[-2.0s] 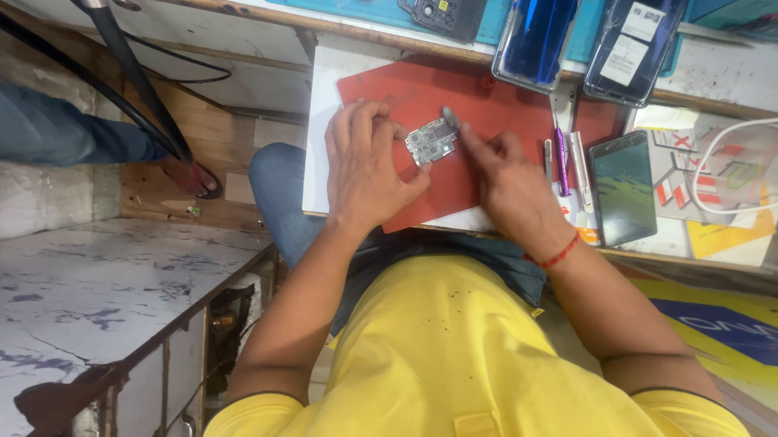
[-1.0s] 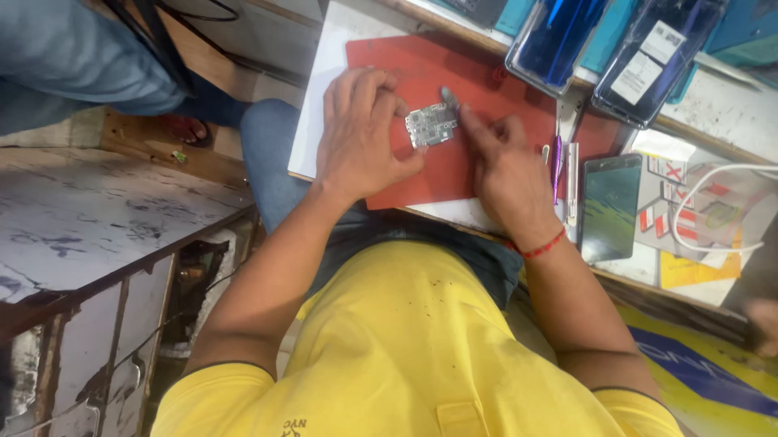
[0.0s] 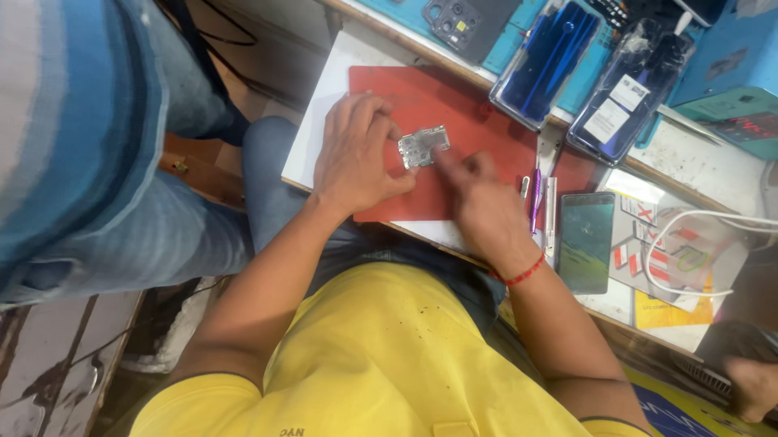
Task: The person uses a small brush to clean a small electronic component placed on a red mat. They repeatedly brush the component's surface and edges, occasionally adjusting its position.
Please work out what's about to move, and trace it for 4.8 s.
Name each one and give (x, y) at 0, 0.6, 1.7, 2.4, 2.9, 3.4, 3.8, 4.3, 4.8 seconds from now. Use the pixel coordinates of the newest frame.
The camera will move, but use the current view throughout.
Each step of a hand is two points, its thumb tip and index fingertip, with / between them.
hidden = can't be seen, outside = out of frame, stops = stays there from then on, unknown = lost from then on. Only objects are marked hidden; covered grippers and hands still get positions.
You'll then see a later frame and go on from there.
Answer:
purple toothbrush: (433, 149) (425, 150) (424, 151) (429, 145) (439, 150) (441, 148) (450, 134) (456, 139) (452, 132)
right hand: (460, 190)/(433, 153) (463, 193)/(434, 148) (454, 185)/(421, 151) (462, 187)/(425, 154) (463, 194)/(440, 155) (462, 195)/(440, 154) (470, 184)/(451, 143) stops

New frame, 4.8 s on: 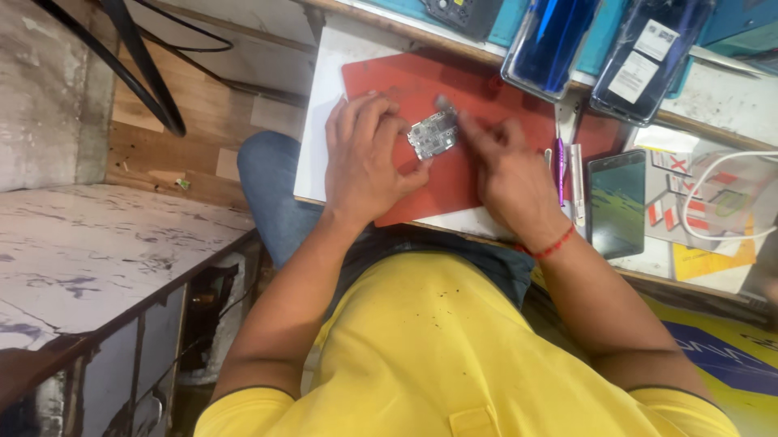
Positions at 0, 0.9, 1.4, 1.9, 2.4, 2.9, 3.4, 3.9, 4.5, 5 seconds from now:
purple toothbrush: (453, 112) (431, 154) (442, 158) (427, 118) (461, 110) (454, 112) (441, 122) (453, 113) (430, 155) (499, 178)
right hand: (485, 169)/(456, 128) (480, 179)/(448, 143) (477, 193)/(446, 147) (465, 185)/(437, 142) (485, 171)/(460, 132) (480, 171)/(454, 131) (474, 179)/(445, 137) (479, 176)/(453, 133) (476, 189)/(444, 149) (523, 177)/(534, 134)

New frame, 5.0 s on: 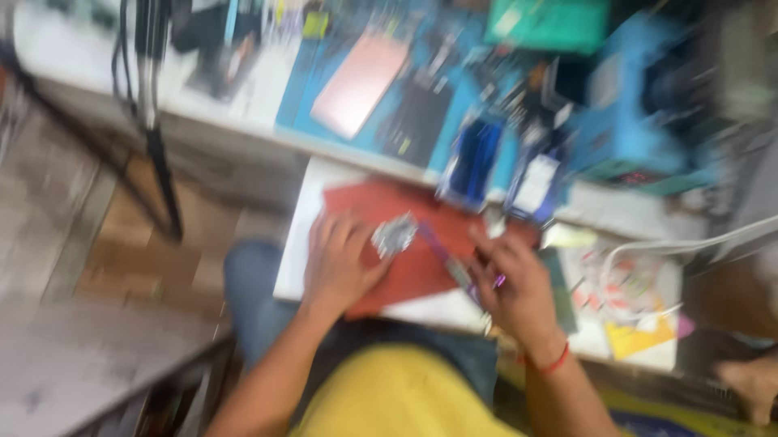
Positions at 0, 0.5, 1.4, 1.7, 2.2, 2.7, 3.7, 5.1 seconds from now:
purple toothbrush: (450, 262) (444, 244) (433, 223) (410, 215) (410, 220) (401, 224) (403, 225) (409, 223)
right hand: (469, 260)/(470, 227) (453, 265)/(450, 239) (449, 251)/(438, 222) (437, 260)/(416, 230) (443, 265)/(418, 229) (436, 260)/(410, 227) (433, 260)/(411, 233) (441, 267)/(413, 237)

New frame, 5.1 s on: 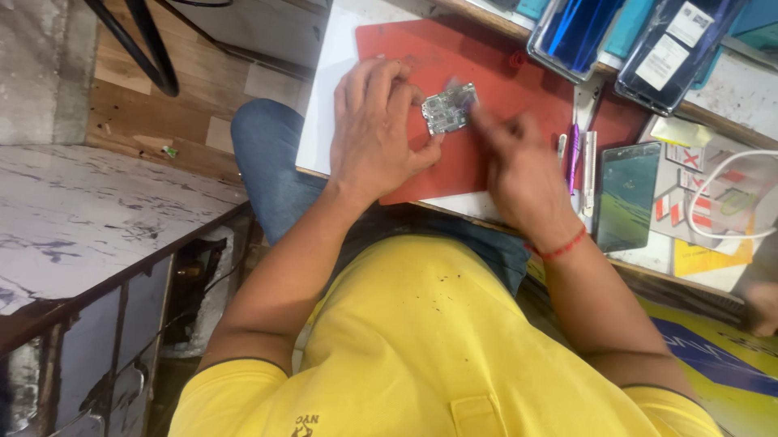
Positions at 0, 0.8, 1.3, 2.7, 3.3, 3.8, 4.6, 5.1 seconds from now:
purple toothbrush: (466, 101) (484, 94) (467, 100) (446, 134) (443, 132) (474, 110) (474, 108) (472, 96)
right hand: (496, 163)/(468, 121) (504, 158)/(479, 110) (498, 167)/(471, 124) (484, 183)/(460, 135) (476, 191)/(461, 138) (492, 179)/(474, 126) (506, 160)/(485, 114) (504, 159)/(485, 109)

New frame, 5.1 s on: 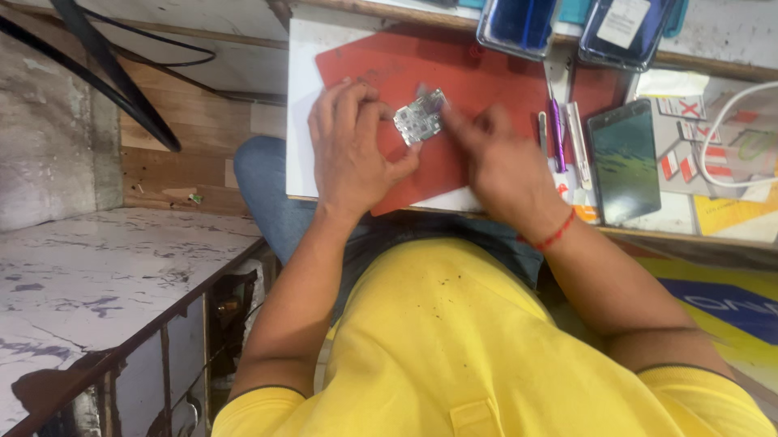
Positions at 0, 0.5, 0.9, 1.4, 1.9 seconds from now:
purple toothbrush: (435, 103) (427, 113) (441, 114) (433, 139) (458, 124)
right hand: (480, 157)/(450, 113) (476, 159)/(439, 120) (484, 167)/(454, 130) (461, 166)/(427, 122) (477, 134)/(482, 103)

